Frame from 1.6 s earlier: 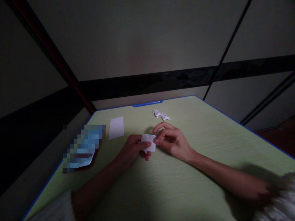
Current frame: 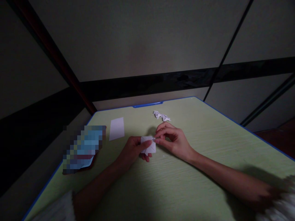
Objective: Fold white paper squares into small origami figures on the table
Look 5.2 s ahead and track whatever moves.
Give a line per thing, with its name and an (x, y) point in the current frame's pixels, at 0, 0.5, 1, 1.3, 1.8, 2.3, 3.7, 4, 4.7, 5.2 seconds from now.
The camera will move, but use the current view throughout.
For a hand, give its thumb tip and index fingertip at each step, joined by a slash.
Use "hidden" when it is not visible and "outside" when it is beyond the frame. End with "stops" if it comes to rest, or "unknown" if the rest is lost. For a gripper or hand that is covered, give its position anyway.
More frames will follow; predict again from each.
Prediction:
right hand: (155, 141)/(154, 140) (155, 140)/(157, 140) (156, 140)/(158, 145) (155, 141)/(157, 144) (153, 140)/(154, 143) (153, 140)/(156, 142) (153, 140)/(157, 142) (153, 141)/(158, 144) (150, 141)/(157, 148) (152, 143)/(158, 149)

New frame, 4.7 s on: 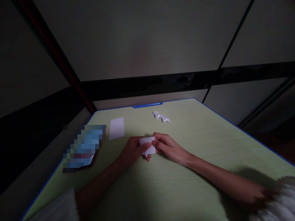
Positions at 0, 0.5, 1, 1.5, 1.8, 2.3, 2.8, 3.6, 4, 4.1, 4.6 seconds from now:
right hand: (150, 141)/(157, 148) (152, 143)/(157, 148) (152, 143)/(157, 149) (155, 139)/(155, 143) (154, 143)/(155, 139) (154, 144)/(153, 144) (153, 146)/(153, 143) (153, 140)/(156, 139) (155, 140)/(156, 136) (153, 143)/(153, 140) (153, 144)/(152, 142)

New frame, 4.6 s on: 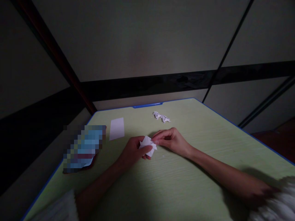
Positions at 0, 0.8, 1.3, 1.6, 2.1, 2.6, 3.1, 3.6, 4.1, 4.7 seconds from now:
left hand: (154, 147)/(153, 147) (154, 145)/(153, 149) (153, 142)/(152, 151) (155, 145)/(153, 148) (155, 146)/(153, 149) (152, 141)/(153, 145) stops
right hand: (154, 144)/(152, 142) (151, 141)/(153, 144) (151, 140)/(153, 143) (153, 139)/(154, 141) (153, 140)/(155, 141) (153, 137)/(155, 139) (154, 136)/(155, 138) (155, 136)/(156, 138) (155, 139)/(156, 140) (154, 140)/(155, 141)

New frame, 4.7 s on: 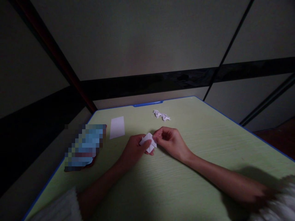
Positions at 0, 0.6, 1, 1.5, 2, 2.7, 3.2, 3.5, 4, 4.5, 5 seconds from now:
folded white paper square: (148, 142) (148, 142) (148, 143) (147, 144) (148, 143) (149, 149) (148, 141) (148, 141) (148, 147) (148, 143) (149, 139)
left hand: (152, 141)/(153, 146) (153, 140)/(153, 145) (153, 140)/(152, 146) (152, 141)/(151, 148) (154, 141)/(153, 146) (156, 147)/(153, 152) (152, 139)/(151, 143) (151, 139)/(152, 141) (152, 141)/(149, 146) (151, 138)/(150, 142) (151, 139)/(152, 142)
right hand: (154, 139)/(155, 140) (154, 137)/(155, 139) (154, 136)/(155, 139) (153, 138)/(155, 140) (150, 139)/(155, 142) (152, 142)/(159, 150) (151, 144)/(155, 145) (152, 141)/(157, 146) (151, 145)/(158, 152) (152, 142)/(157, 146) (152, 138)/(157, 144)

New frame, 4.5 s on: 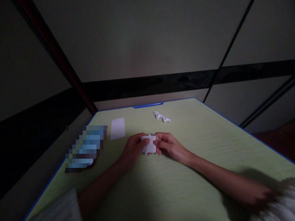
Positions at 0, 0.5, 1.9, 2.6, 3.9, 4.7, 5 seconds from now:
folded white paper square: (149, 144) (149, 141) (154, 133) (147, 137) (150, 137) stops
left hand: (151, 139)/(150, 143) (152, 140)/(153, 143) (145, 130)/(150, 136) (149, 137)/(148, 135) (151, 142)/(150, 135) stops
right hand: (152, 143)/(158, 147) (152, 139)/(157, 145) (158, 134)/(157, 134) (155, 141)/(153, 135) (151, 142)/(153, 144) (153, 141)/(155, 143) (153, 141)/(155, 142)

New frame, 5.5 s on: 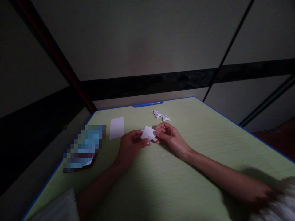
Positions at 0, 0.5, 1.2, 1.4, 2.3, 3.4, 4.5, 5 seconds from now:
folded white paper square: (149, 134) (149, 135) (149, 136) (149, 136) (150, 136) (153, 141) (157, 148) (154, 143)
left hand: (152, 140)/(147, 135) (152, 142)/(147, 136) (153, 143)/(148, 136) (153, 142)/(149, 135) (153, 140)/(152, 149) (154, 146)/(152, 153) (162, 155)/(157, 163) (155, 146)/(156, 155)
right hand: (154, 132)/(156, 131) (149, 139)/(154, 145) (151, 139)/(154, 145) (150, 140)/(154, 145) (151, 144)/(155, 146) (152, 145)/(154, 150) (154, 141)/(158, 151) (152, 148)/(153, 156)

